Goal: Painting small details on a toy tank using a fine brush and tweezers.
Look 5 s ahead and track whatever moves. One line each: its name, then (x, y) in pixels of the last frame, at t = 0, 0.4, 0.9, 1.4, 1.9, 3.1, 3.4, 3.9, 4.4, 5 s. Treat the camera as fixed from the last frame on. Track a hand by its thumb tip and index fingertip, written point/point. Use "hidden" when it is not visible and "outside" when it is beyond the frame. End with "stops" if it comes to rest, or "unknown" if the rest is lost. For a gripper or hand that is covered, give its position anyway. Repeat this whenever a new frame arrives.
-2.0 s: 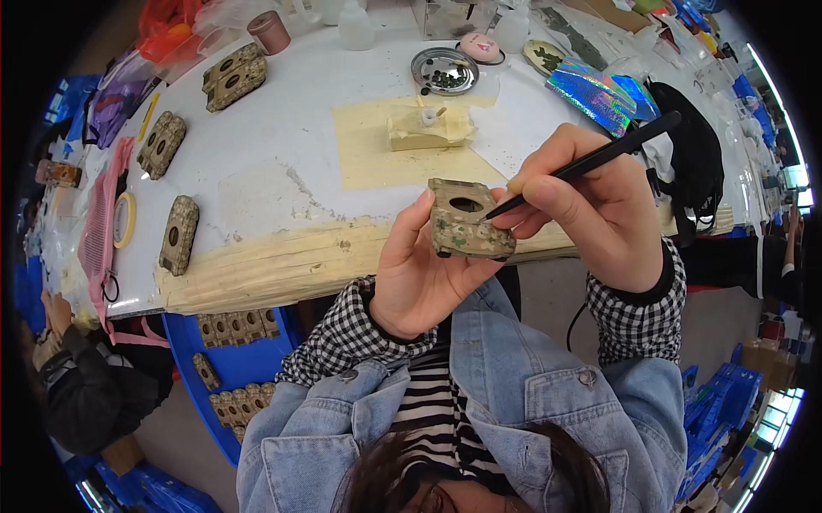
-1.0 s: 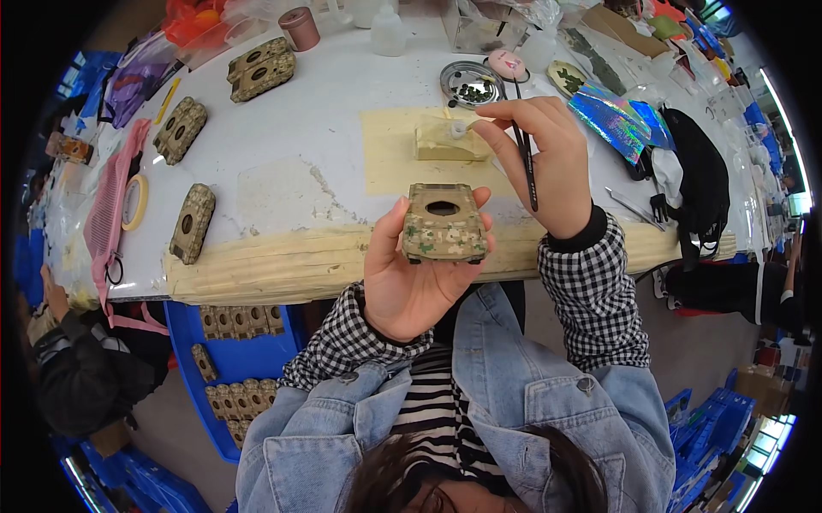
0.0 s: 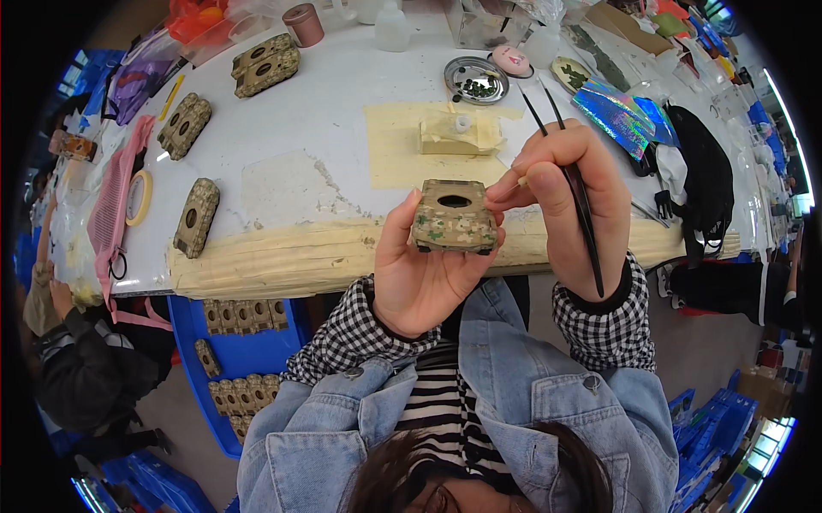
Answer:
camouflage toy tank hull: (455, 215) (456, 216) (455, 217) (450, 217) (476, 229) (509, 226) (516, 226) (512, 224) (508, 223) (492, 226)
black tweezers: (574, 190) (571, 195) (569, 195) (538, 128) (619, 180) (604, 177) (601, 177) (602, 176) (638, 175) (629, 194)
thin glue applicator with yellowish handle: (521, 182) (518, 186) (514, 186) (488, 107) (474, 116) stops
left hand: (404, 190)/(481, 189) (402, 191)/(481, 190) (400, 192)/(481, 191) (406, 194)/(483, 187) (424, 195)/(500, 190) unknown
right hand: (529, 165)/(524, 166) (515, 173)/(521, 175) (513, 173)/(518, 176) (500, 97)/(512, 95) (615, 154)/(600, 123) unknown

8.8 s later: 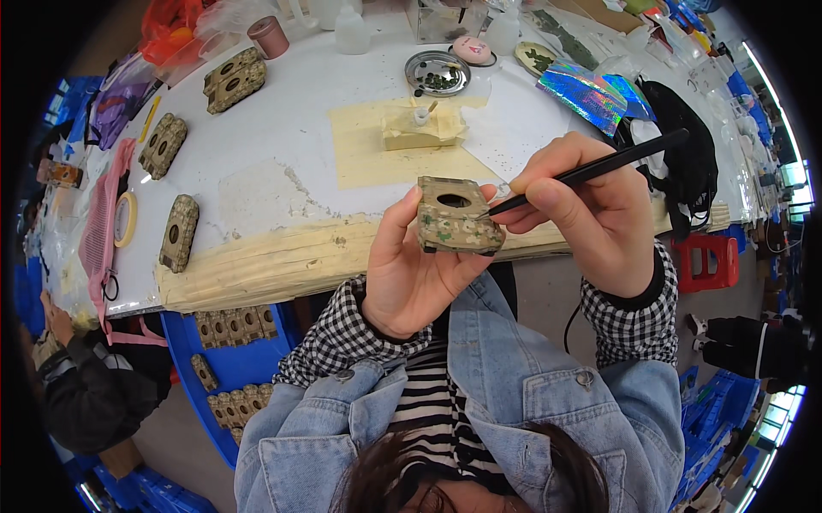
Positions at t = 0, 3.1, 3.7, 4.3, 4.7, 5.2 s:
black tweezers: (588, 171) hidden (587, 177) (605, 204) (594, 184) (590, 184)

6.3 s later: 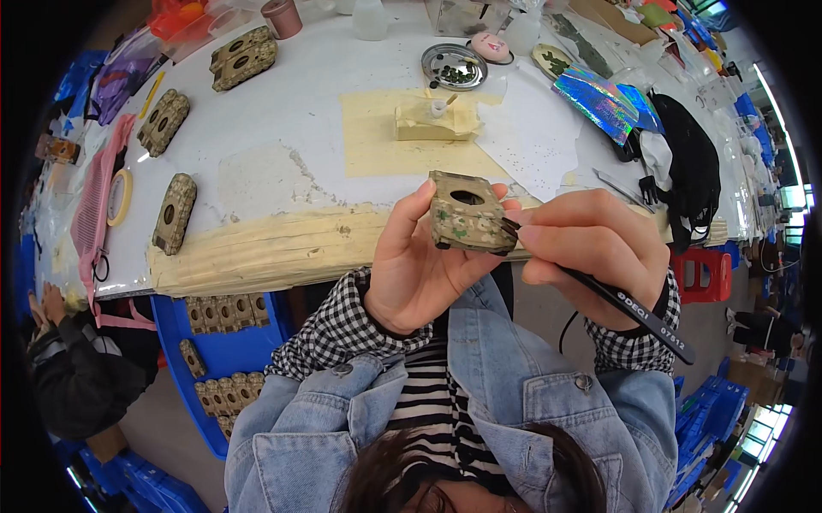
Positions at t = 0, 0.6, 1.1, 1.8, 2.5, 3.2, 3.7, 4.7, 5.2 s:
camouflage toy tank hull: (470, 212) (446, 210) (392, 196) (403, 203) (408, 210) (408, 209) (409, 210) (493, 217) (492, 219)
black tweezers: (597, 286) (621, 197) (505, 118) (566, 155) (527, 182) (534, 172) (497, 119) (598, 200) (605, 182)
thin glue applicator with yellowish handle: (451, 100) (451, 100) (455, 99) (502, 113) (468, 171) (478, 158) (453, 99) stops
left hand: (424, 180)/(500, 183) (391, 178)/(478, 177) (348, 173)/(441, 162) (361, 175)/(456, 168) (372, 179)/(445, 175) (372, 179)/(453, 175) (370, 178)/(460, 175) (453, 163)/(505, 170) unknown
right hand: (517, 281)/(532, 234) (594, 183)/(586, 163) (467, 103)/(472, 86) (508, 115)/(508, 101) (477, 159)/(468, 159) (492, 141)/(479, 144) (468, 91)/(476, 80) (572, 194)/(572, 173) (578, 179)/(571, 167)

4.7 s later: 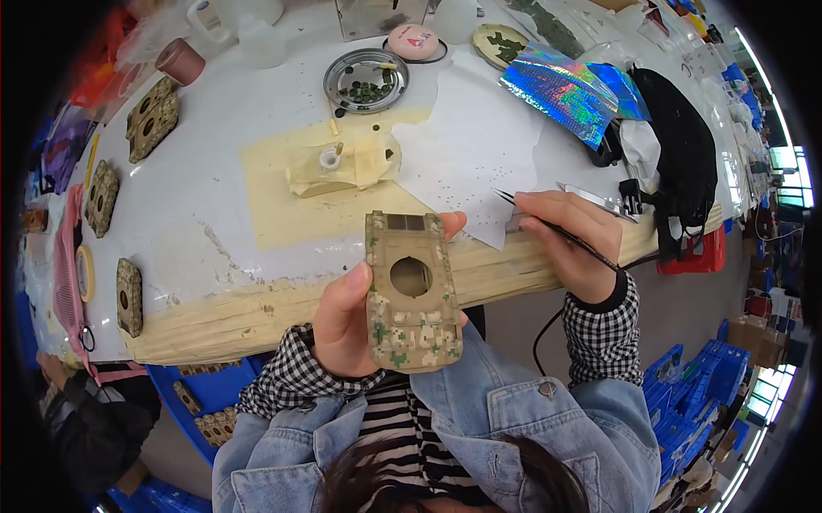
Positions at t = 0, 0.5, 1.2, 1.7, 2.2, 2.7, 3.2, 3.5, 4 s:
black tweezers: (560, 231) (571, 203) (567, 181) (568, 181) (567, 182) (567, 182) (567, 191) stops
right hand: (527, 224)/(526, 199) (536, 202)/(527, 187) (538, 181)/(525, 176) (538, 183)/(525, 175) unknown

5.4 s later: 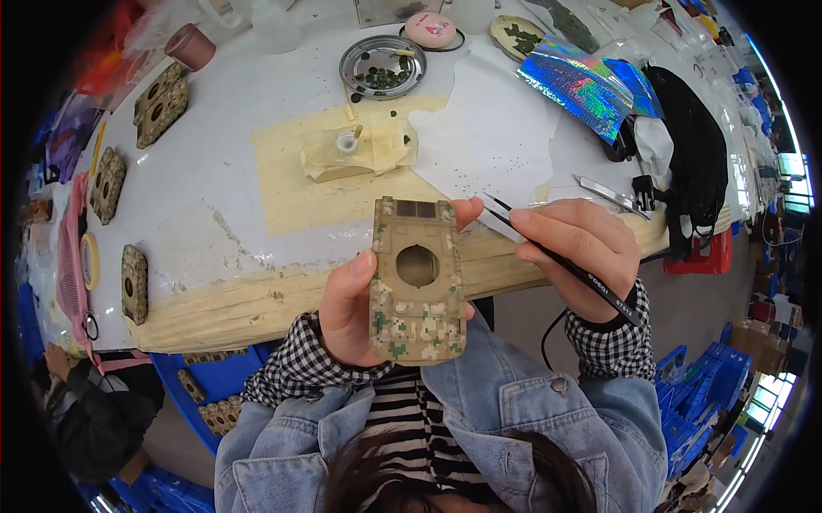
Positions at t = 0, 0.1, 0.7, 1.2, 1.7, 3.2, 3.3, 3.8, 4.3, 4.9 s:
camouflage toy tank hull: (417, 280) (414, 282) (414, 286) (413, 293) (423, 326) (401, 336) (398, 332) (378, 270) (376, 279) (371, 281)
black tweezers: (563, 262) (558, 264) (552, 278) (587, 246) (572, 177) (565, 178) (566, 178) (587, 314) (528, 302) (516, 298)
left hand: (360, 245)/(453, 198) (354, 248)/(452, 201) (340, 256)/(449, 218) (353, 256)/(455, 220) (376, 315)/(465, 247) (337, 331)/(446, 262) (335, 325)/(447, 257) (315, 237)/(411, 216) (313, 245)/(413, 234) (322, 245)/(407, 244)
right hand: (520, 254)/(521, 214) (516, 254)/(518, 214) (508, 262)/(510, 223) (544, 251)/(544, 216) (559, 175)/(525, 203) (547, 176)/(510, 202) (553, 174)/(513, 200) (549, 327)/(494, 301) (458, 324)/(420, 316) (436, 323)/(407, 310)

